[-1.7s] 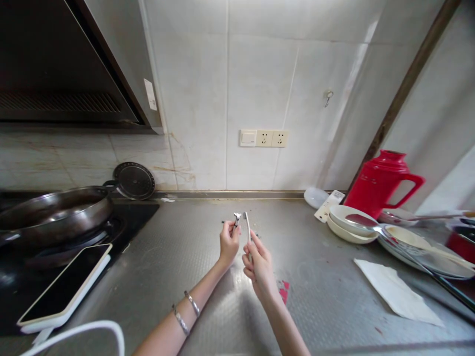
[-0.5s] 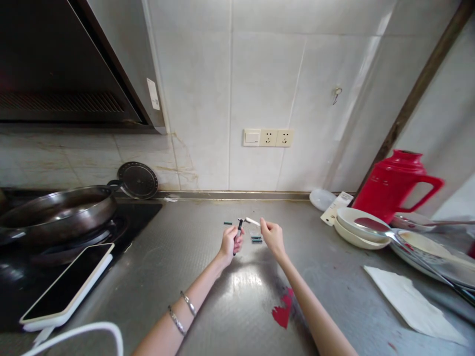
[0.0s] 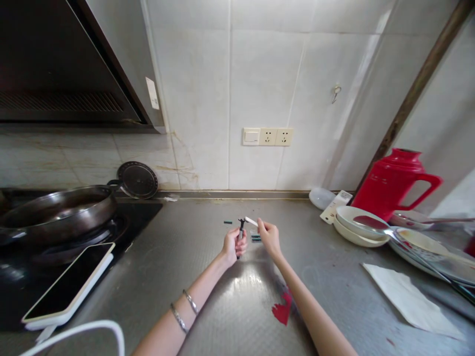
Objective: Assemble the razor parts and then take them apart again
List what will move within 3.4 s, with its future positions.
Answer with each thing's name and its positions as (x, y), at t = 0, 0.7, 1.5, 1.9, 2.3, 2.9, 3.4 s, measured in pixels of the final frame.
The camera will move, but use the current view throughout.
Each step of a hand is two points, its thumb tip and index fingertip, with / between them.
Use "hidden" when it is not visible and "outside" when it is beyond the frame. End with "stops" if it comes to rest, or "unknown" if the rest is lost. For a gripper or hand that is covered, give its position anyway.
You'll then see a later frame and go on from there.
black and silver razor handle: (240, 235) (240, 236) (241, 230) (239, 225) (238, 227) stops
white toothbrush: (255, 223) (256, 224) (258, 236) (249, 246) (247, 244) (245, 249) (252, 247)
right hand: (258, 219)/(260, 234) (259, 220)/(259, 235) (255, 226)/(252, 231) (247, 238)/(245, 248) (246, 236)/(243, 246) (245, 236)/(244, 248) (250, 236)/(246, 241)

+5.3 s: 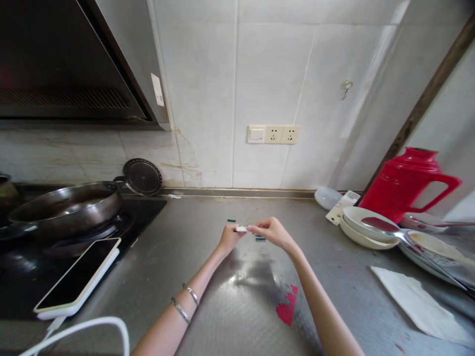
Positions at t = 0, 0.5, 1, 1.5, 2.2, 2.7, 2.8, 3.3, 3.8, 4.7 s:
black and silver razor handle: (235, 230) (235, 231) (236, 233) (238, 236) (239, 235) (238, 234) (240, 236) (241, 235) (233, 237) (234, 240)
white toothbrush: (249, 229) (254, 215) (250, 219) (249, 219) (254, 220) (253, 219) (250, 220) (250, 220) (263, 216) (250, 256)
left hand: (249, 229)/(241, 236) (244, 220)/(239, 229) (242, 222)/(239, 231) (244, 226)/(241, 233) (246, 227)/(241, 234) (243, 225)/(240, 233) (247, 227)/(243, 235) (248, 226)/(242, 234) (244, 227)/(238, 235) (242, 230)/(238, 240)
right hand: (251, 227)/(257, 236) (255, 214)/(259, 222) (250, 216)/(254, 225) (250, 217)/(255, 225) (254, 218)/(257, 226) (253, 218)/(256, 223) (251, 218)/(254, 224) (252, 218)/(255, 225) (262, 220)/(260, 219) (248, 242)/(252, 246)

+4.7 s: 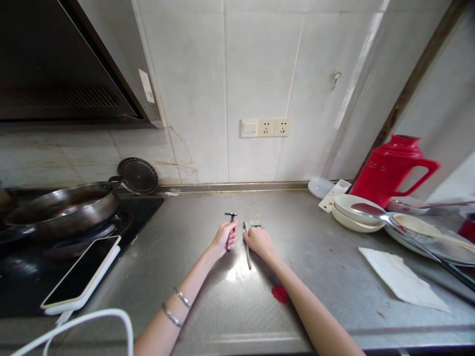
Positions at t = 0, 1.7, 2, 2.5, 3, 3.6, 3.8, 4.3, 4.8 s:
green razor cartridge: (256, 226) hidden (254, 220) (242, 223) (240, 221) (237, 210) stops
left hand: (238, 221)/(235, 231) (238, 221)/(234, 230) (239, 222)/(236, 227) (238, 221)/(236, 223) (235, 219)/(233, 222) (241, 225)/(241, 225) (243, 227)/(243, 227) stops

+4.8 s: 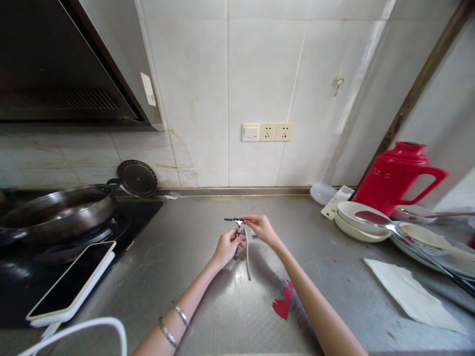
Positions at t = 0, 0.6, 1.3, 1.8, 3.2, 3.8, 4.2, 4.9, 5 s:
black and silver razor handle: (238, 236) (240, 238) (240, 237) (230, 234) (235, 242) (239, 248) stops
green razor cartridge: (228, 220) (228, 220) (228, 220) (228, 220) (228, 220) (228, 219) (239, 220) (250, 227) (250, 227)
green razor cartridge: (237, 219) (240, 221) (239, 220) (232, 215) (236, 228) stops
left hand: (244, 235)/(244, 236) (246, 237)/(245, 238) (245, 236)/(245, 236) (234, 226)/(237, 224) (226, 222)/(228, 217) (227, 220)/(228, 221) (236, 222)/(237, 222) (247, 229)/(249, 228) (248, 230)/(250, 227)
right hand: (245, 221)/(239, 220) (246, 222)/(239, 223) (246, 222)/(240, 220) (242, 230)/(244, 237) (237, 247)/(239, 245) (258, 223)/(259, 232) (258, 223)/(255, 221) (255, 228)/(253, 228) (256, 227)/(254, 228)

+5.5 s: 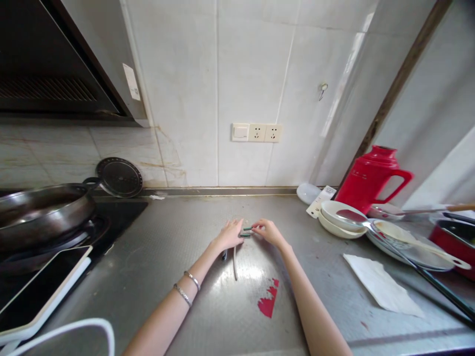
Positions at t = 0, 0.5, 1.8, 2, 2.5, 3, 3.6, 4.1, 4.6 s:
black and silver razor handle: (225, 253) (225, 253) (225, 253) (225, 247) (246, 236) (280, 241) stops
white toothbrush: (235, 257) (235, 257) (235, 257) (235, 257) (235, 257) (235, 255) (250, 239) (293, 238) (291, 242)
green razor cartridge: (224, 228) (224, 228) (224, 228) (225, 228) (241, 218) (273, 225) stops
left hand: (243, 240)/(245, 221) (244, 238)/(244, 221) (221, 212)/(221, 217) (216, 219)/(215, 226) (220, 241)/(218, 250) (236, 256)/(232, 259) (248, 249)/(245, 251) (249, 243)/(247, 233) (242, 239)/(243, 226)
right hand: (254, 229)/(252, 229) (251, 230)/(249, 231) (231, 239)/(234, 244) (226, 244)/(229, 241) (245, 236)/(247, 242) (281, 240)/(284, 248) (246, 236)/(251, 252) (289, 233)/(291, 243) (288, 238)/(290, 242)

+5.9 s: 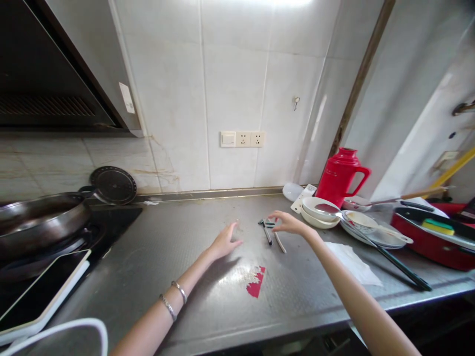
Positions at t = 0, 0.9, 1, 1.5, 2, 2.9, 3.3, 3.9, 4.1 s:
black and silver razor handle: (266, 233) (266, 233) (266, 233) (266, 233) (266, 233) (266, 233) (264, 233) (254, 223) (242, 221)
green razor cartridge: (270, 223) (280, 230) stops
green razor cartridge: (261, 222) (261, 222) (261, 222) (261, 222) (261, 222) (261, 222) (260, 223) (249, 213) (236, 209)
clear plastic cartridge tray: (270, 225) (281, 231) stops
left hand: (242, 242)/(239, 224) (214, 235)/(216, 233) (209, 234)/(211, 234) (205, 240)/(207, 241) (206, 242)/(208, 243) (205, 240)/(207, 241) (204, 241)/(207, 242) (205, 232)/(205, 234) (221, 228)/(220, 232)
right hand: (272, 231)/(268, 220) (270, 213)/(273, 221) (261, 216)/(265, 225) (234, 237)/(237, 243) (234, 237)/(236, 243) (266, 228)/(266, 227) (269, 236)/(269, 234) (255, 229)/(257, 227) (244, 228)/(244, 224)

